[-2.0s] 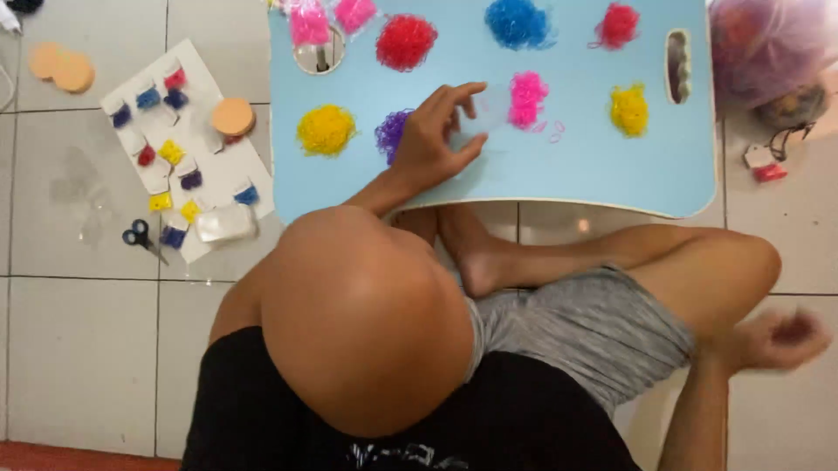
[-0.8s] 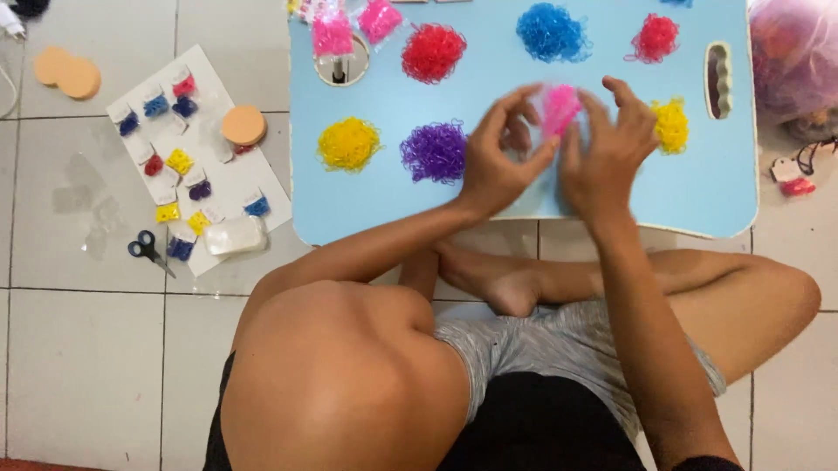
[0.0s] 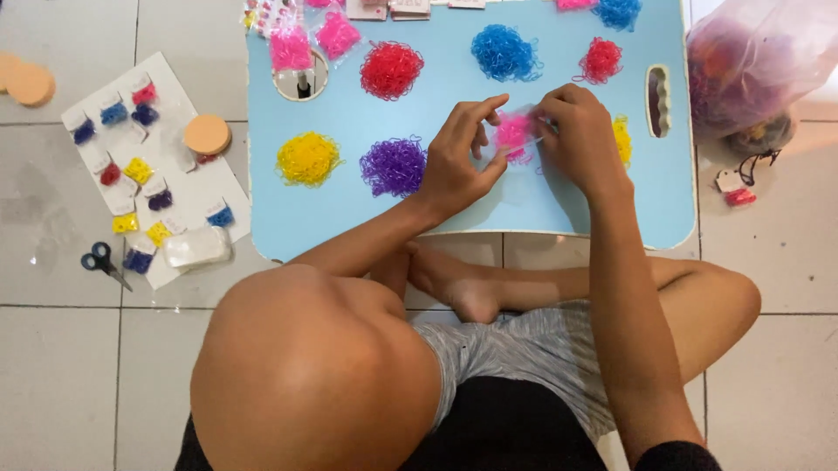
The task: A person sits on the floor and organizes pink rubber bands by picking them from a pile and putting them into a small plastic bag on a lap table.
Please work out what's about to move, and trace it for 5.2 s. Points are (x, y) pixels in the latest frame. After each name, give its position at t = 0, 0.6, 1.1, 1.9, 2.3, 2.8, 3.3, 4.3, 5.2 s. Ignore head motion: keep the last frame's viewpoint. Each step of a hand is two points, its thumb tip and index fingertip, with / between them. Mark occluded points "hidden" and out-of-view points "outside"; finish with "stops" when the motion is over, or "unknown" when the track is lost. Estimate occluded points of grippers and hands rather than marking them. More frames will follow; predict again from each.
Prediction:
small clear plastic bag: (515, 133) (506, 138) (510, 144) (519, 159) (514, 160) (528, 137) (527, 136) (533, 154) (533, 166)
small bunch of pink rubber bands: (519, 153) (523, 156) (526, 158) (532, 161) (520, 160) (524, 162) (528, 155) (564, 157) (536, 166)
left hand: (498, 152)/(503, 99) (496, 152)/(502, 106) (502, 165)/(510, 116) (507, 181)/(520, 131) (510, 182)/(521, 130) (504, 170)/(511, 125) (498, 166)/(509, 117) (500, 175)/(526, 122) (512, 185)/(531, 140)
right hand: (543, 127)/(539, 117) (539, 134)/(534, 132) (541, 150)/(545, 144) (551, 151)/(555, 149) (537, 154)/(532, 154) (591, 153)/(582, 133) (543, 162)/(549, 159) (569, 161)/(573, 159) (546, 167)/(547, 158)

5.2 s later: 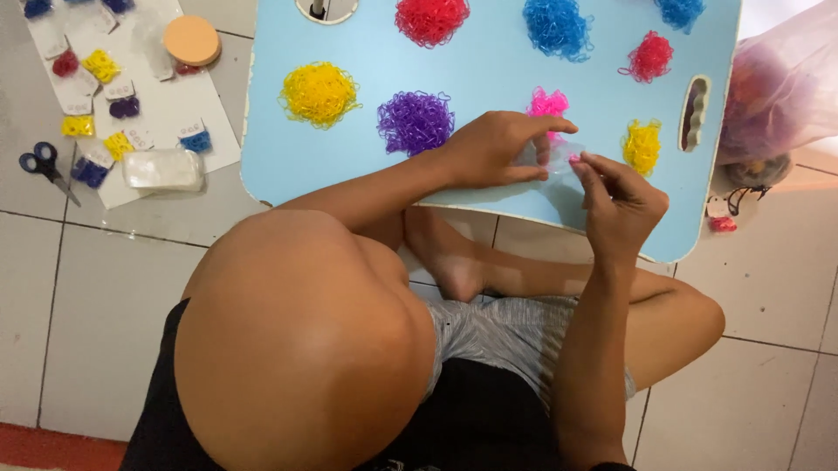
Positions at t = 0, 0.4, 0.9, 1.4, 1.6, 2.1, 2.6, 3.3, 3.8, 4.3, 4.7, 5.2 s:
small clear plastic bag: (566, 158) (569, 153) (582, 159) (584, 165) (584, 163) (562, 169) (558, 172) (573, 173) (578, 167) (565, 172) (553, 120) (563, 153)
small bunch of pink rubber bands: (575, 160) (562, 157) (564, 174) (562, 180) (564, 179) (537, 163) (530, 162) (530, 159) (548, 157) (531, 146) (517, 137) hidden
left hand: (538, 174)/(573, 129) (545, 181)/(578, 132) (544, 182)/(568, 151) (544, 177)/(568, 155) (548, 178)/(570, 151) (540, 188)/(575, 154) (538, 188)/(571, 160) (547, 184)/(550, 170) (543, 186)/(570, 142) (551, 168)/(588, 139) (546, 133)/(560, 79) (549, 159)/(570, 116)
right hand: (579, 161)/(583, 152) (588, 159)/(579, 148) (607, 166)/(597, 162) (603, 165)/(582, 162) (610, 161)/(589, 172) (572, 185)/(541, 172) (552, 186)/(533, 173) (593, 192)/(591, 186) (611, 183)/(600, 175) (588, 172)/(567, 159) (577, 168)/(593, 141) (584, 147)/(582, 151)

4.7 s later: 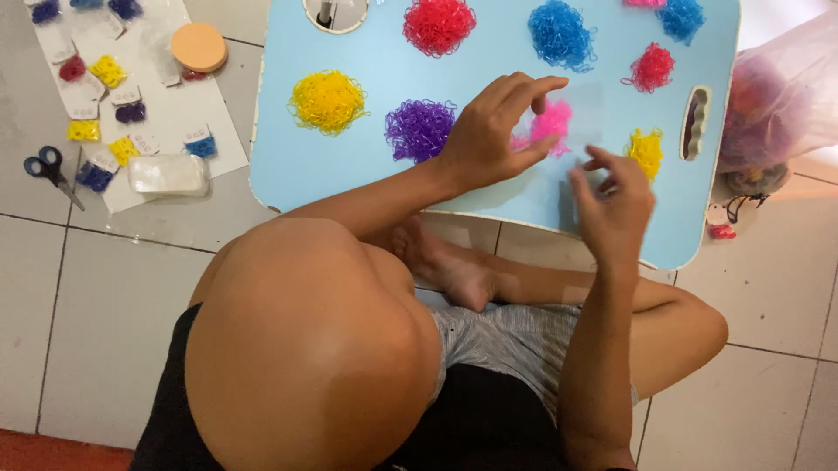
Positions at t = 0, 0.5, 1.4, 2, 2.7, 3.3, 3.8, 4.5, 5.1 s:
small clear plastic bag: (557, 124) (566, 158) (560, 161) (564, 166) (586, 152) (592, 161) (589, 174) (576, 167) (577, 148)
small bunch of pink rubber bands: (521, 141) hidden hidden hidden (548, 160) (566, 163) (563, 167) (548, 156) (528, 159)
left hand: (550, 137)/(564, 84) (552, 163)/(573, 121) (543, 178)/(559, 130) (547, 188)/(558, 139) (563, 169)/(571, 93) (553, 164)/(577, 140) (557, 189)/(581, 156) (567, 210)/(587, 110) (564, 160)/(573, 104)
right hand: (580, 173)/(595, 146) (586, 152)/(584, 156) (590, 163)/(592, 162) (610, 162)/(616, 165) (615, 159)/(610, 158) (621, 167)/(613, 162) (595, 177)/(573, 172) (583, 175)/(572, 181) (617, 160)/(618, 145)

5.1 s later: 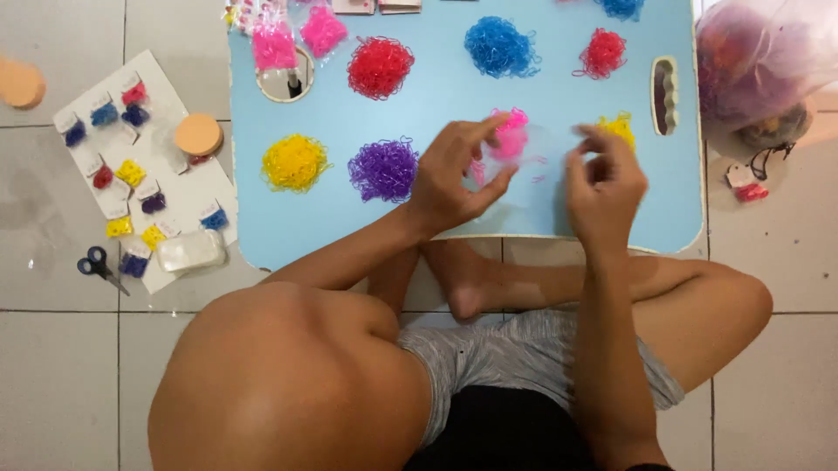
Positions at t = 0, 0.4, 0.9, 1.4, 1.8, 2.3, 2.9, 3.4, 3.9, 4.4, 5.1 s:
small clear plastic bag: (521, 150) (498, 135) (523, 161) (521, 169) (519, 168) (565, 154) (546, 179) (532, 177) (499, 142) (500, 146) (509, 137)
small bunch of pink rubber bands: (477, 170) (467, 158) (482, 178) (483, 182) (482, 183) (537, 158) (519, 170) (503, 175) (468, 165) (473, 169) hidden
left hand: (515, 163)/(503, 111) (505, 144)/(491, 93) (517, 175)/(523, 122) (516, 181)/(525, 132) (519, 185)/(521, 130) (508, 168)/(531, 138) (515, 187)/(533, 184) (519, 207)/(526, 143) (510, 165)/(505, 107) (517, 168)/(508, 109) (500, 152)/(504, 110)
right hand: (575, 150)/(572, 135) (534, 171)/(537, 157) (565, 147)/(562, 152) (552, 155)/(548, 158) (538, 169)/(536, 163) (578, 164)/(566, 165) (554, 202)/(530, 201) (536, 196)/(526, 201) (582, 142)/(571, 125) (508, 140)/(521, 143) (536, 139)/(536, 138)

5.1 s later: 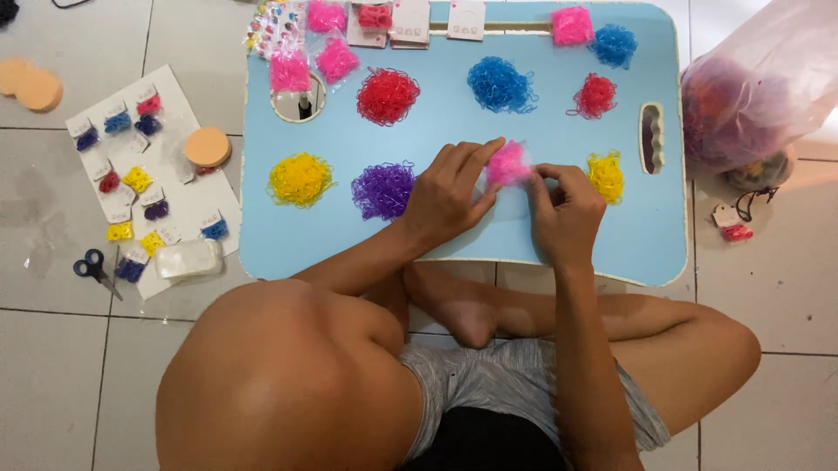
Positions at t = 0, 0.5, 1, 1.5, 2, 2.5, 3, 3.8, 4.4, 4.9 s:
small clear plastic bag: (508, 167) (512, 176) (510, 182) (512, 187) stops
left hand: (500, 181)/(503, 143) (498, 192)/(502, 148) (500, 193)/(504, 155) (506, 206)/(509, 156) (503, 207)/(512, 160) (501, 204)/(511, 162) (502, 202)/(510, 161) (497, 200)/(508, 167) stops
right hand: (534, 171)/(534, 170) (549, 169)/(549, 161) (546, 169)/(540, 166) (546, 176)/(534, 178) (531, 183)/(532, 180) (527, 186)/(527, 181) (535, 181)/(535, 176) (524, 188)/(523, 184) (516, 192)/(515, 193) (533, 186)/(531, 195)

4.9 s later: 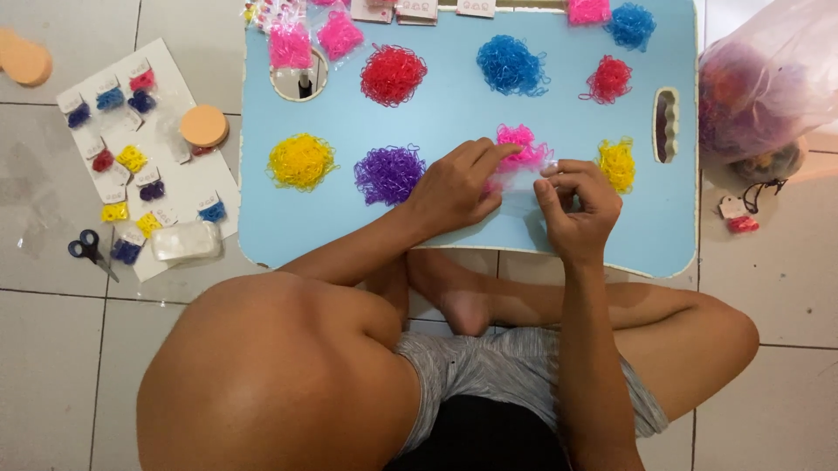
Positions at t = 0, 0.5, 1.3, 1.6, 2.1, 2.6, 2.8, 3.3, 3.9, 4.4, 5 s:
small clear plastic bag: (521, 181) (524, 178) (512, 161) (511, 159) (518, 161) (521, 168) (520, 168) (515, 163) (511, 156) (511, 153) (520, 169)
small bunch of pink rubber bands: (494, 186) (488, 185) (481, 175) (478, 175) (490, 178) (493, 182) (494, 184) (484, 179) (480, 176) (481, 173) (489, 184)
left hand: (501, 184)/(517, 147) (499, 186)/(511, 146) (502, 172)/(507, 133) (502, 170)/(506, 132) (495, 174)/(510, 137) (502, 181)/(511, 143) (504, 182)/(512, 143) (503, 174)/(505, 132) (501, 172)/(505, 131) (494, 170)/(501, 130) (498, 180)/(509, 140)
right hand: (543, 173)/(540, 183) (591, 187)/(562, 171) (561, 175)/(580, 140) (543, 166)/(545, 152) (577, 158)/(571, 161) (568, 161)/(557, 165) (591, 172)/(560, 162) (566, 156)/(568, 145) (531, 156)/(541, 143) (557, 154)/(555, 152) (566, 156)/(562, 158)

